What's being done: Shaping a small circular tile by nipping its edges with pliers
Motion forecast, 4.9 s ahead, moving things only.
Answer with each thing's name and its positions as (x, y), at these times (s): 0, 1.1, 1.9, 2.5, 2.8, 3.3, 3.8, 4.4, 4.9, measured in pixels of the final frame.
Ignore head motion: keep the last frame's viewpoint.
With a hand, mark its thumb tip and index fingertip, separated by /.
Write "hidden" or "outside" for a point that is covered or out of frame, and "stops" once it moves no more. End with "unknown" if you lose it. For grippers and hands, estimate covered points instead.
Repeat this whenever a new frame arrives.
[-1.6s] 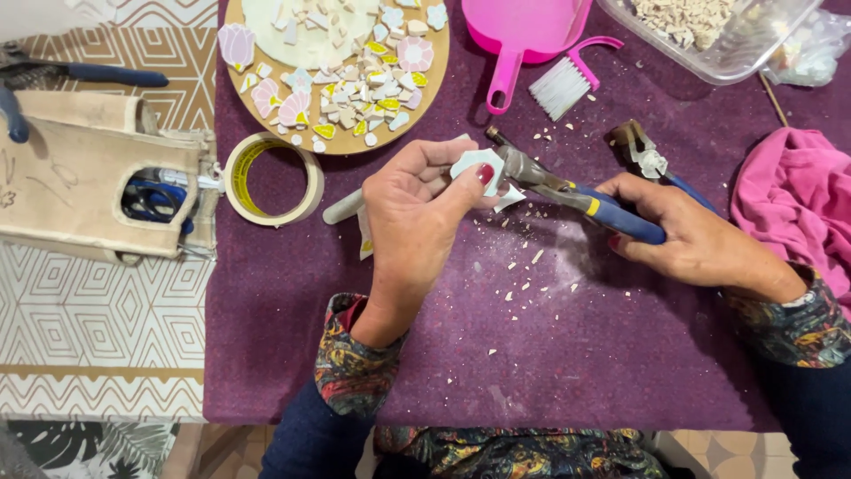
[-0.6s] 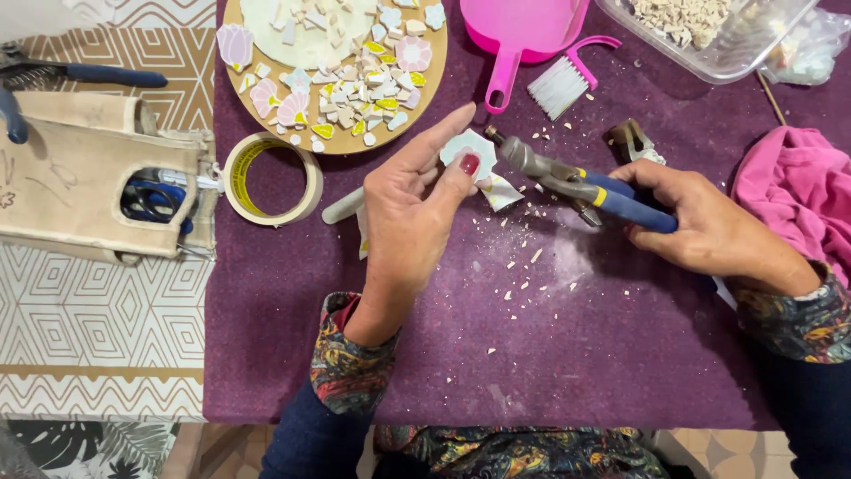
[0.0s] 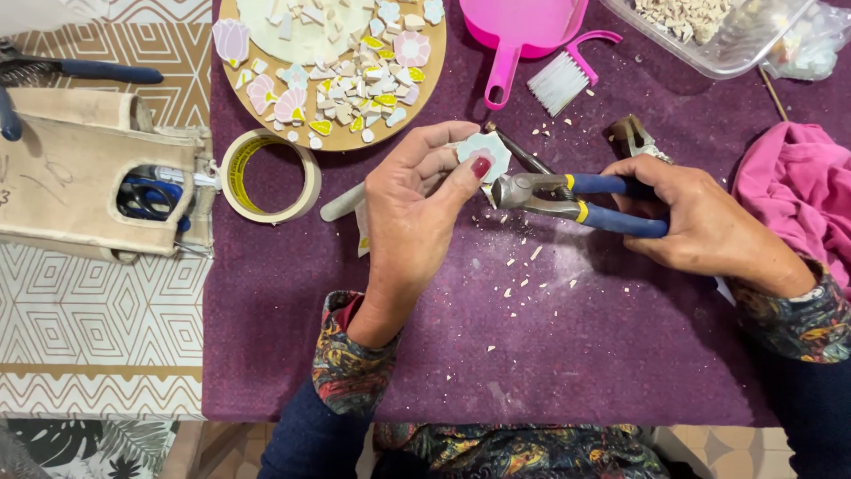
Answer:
left hand: (486, 160)/(476, 131) (488, 163)/(479, 137) (487, 165)/(481, 135) (488, 167)/(479, 140) (490, 169)/(483, 139) (490, 170)/(482, 137) (487, 162)/(471, 142) (491, 168)/(466, 148) (492, 171)/(466, 153)

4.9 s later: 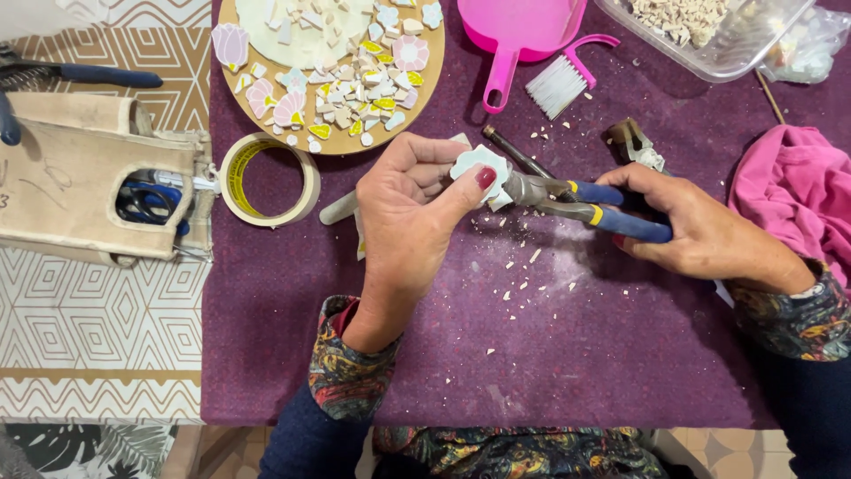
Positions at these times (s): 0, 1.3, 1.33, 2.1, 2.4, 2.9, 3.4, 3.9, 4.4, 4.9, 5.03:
left hand: (490, 174)/(465, 156) (489, 167)/(476, 112) (489, 167)/(474, 118) (485, 168)/(464, 149) (487, 171)/(467, 154) (482, 165)/(457, 158) stops

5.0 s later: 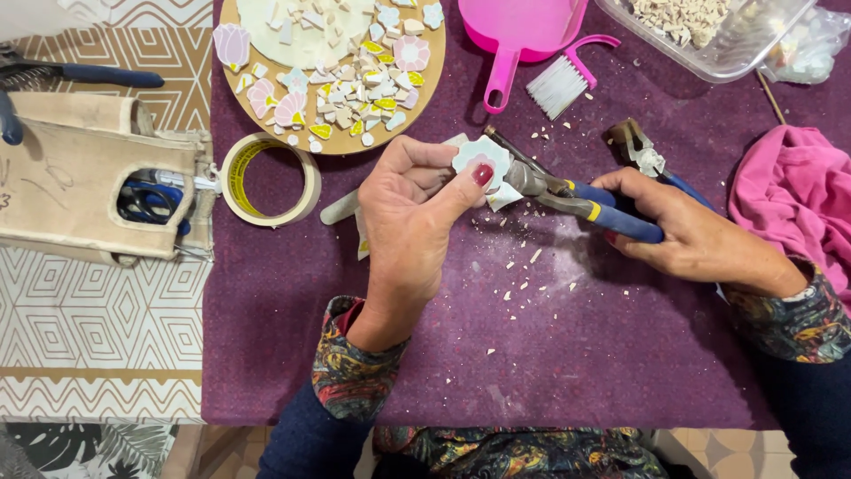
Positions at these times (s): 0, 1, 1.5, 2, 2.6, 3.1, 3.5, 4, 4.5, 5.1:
blue and yellow handled tile nippers: (578, 201) (578, 203) (575, 209) (575, 209) (577, 213) (582, 219) (580, 214) (581, 207) stops
left hand: (483, 167)/(454, 161) (484, 160)/(480, 131) (488, 169)/(475, 140) (490, 172)/(480, 143) (490, 178)/(483, 145) (489, 177)/(489, 149) (492, 178)/(483, 147) (484, 170)/(467, 148) (491, 177)/(480, 138) (490, 179)/(479, 141)

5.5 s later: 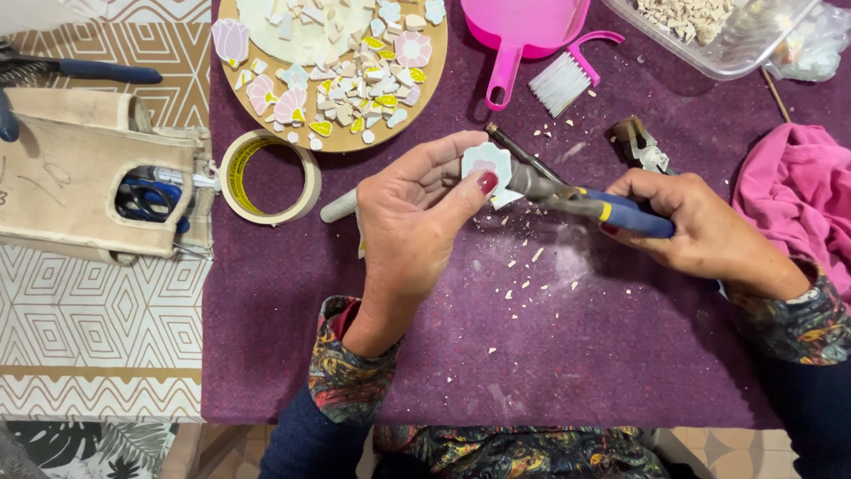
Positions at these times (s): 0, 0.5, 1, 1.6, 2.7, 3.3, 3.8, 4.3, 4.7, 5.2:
left hand: (492, 178)/(483, 139) (494, 167)/(482, 143) (494, 172)/(483, 147) (493, 177)/(485, 153) (485, 165)/(467, 145) (489, 172)/(466, 159) (488, 172)/(471, 161) stops
right hand: (616, 241)/(604, 224) (617, 244)/(606, 190) (618, 245)/(603, 193) (625, 244)/(602, 202) (624, 239)/(603, 189) (618, 241)/(597, 190) (614, 237)/(598, 198) (622, 239)/(597, 204) (630, 244)/(597, 209) (630, 240)/(605, 219)

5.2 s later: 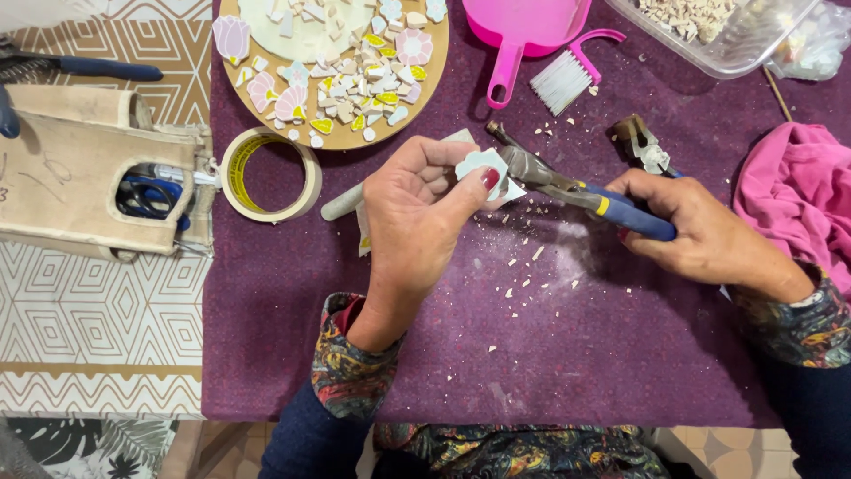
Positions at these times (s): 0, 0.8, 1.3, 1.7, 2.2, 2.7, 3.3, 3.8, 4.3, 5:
pale blue flower-shaped tile: (483, 170) (483, 164) (486, 168) (485, 168) (495, 157) (496, 159) (498, 162) (499, 163) (500, 167) (493, 161)
left hand: (492, 175)/(475, 160) (489, 171)/(480, 138) (494, 176)/(485, 138) (492, 175)/(485, 133) (496, 165)/(491, 137) (497, 166)/(490, 140) (497, 168)/(493, 146) (498, 168)/(492, 145) (495, 173)/(494, 149) (495, 166)/(483, 142)
right hand: (631, 239)/(606, 218) (632, 246)/(594, 194) (629, 244)/(598, 207) (633, 239)/(608, 216) (634, 244)/(608, 192) (634, 246)/(605, 194) (631, 243)/(605, 198) (628, 247)/(605, 196) (633, 246)/(609, 200) (634, 245)/(604, 194)

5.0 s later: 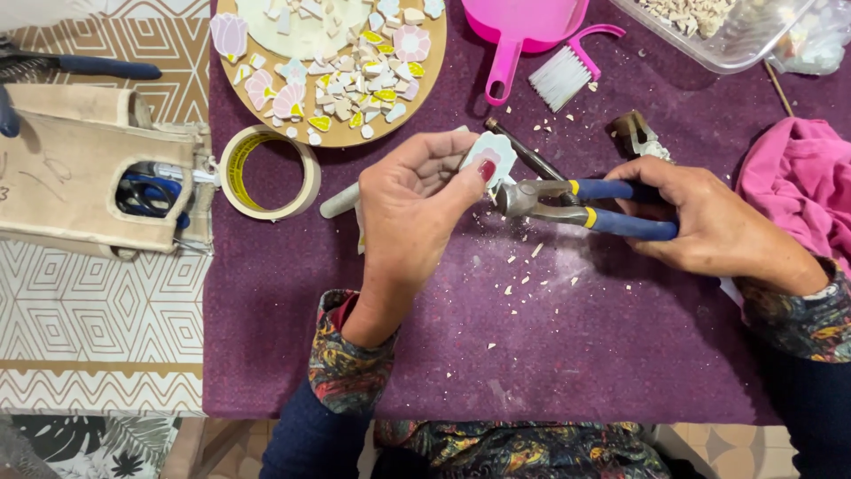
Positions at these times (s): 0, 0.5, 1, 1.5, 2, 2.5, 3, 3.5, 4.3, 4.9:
left hand: (491, 163)/(479, 139) (487, 164)/(481, 138) (491, 168)/(489, 125) (493, 169)/(490, 135) (491, 171)/(490, 141) (490, 169)/(485, 139) (488, 165)/(477, 142) (490, 171)/(477, 145) (491, 171)/(483, 137) (491, 170)/(479, 146)

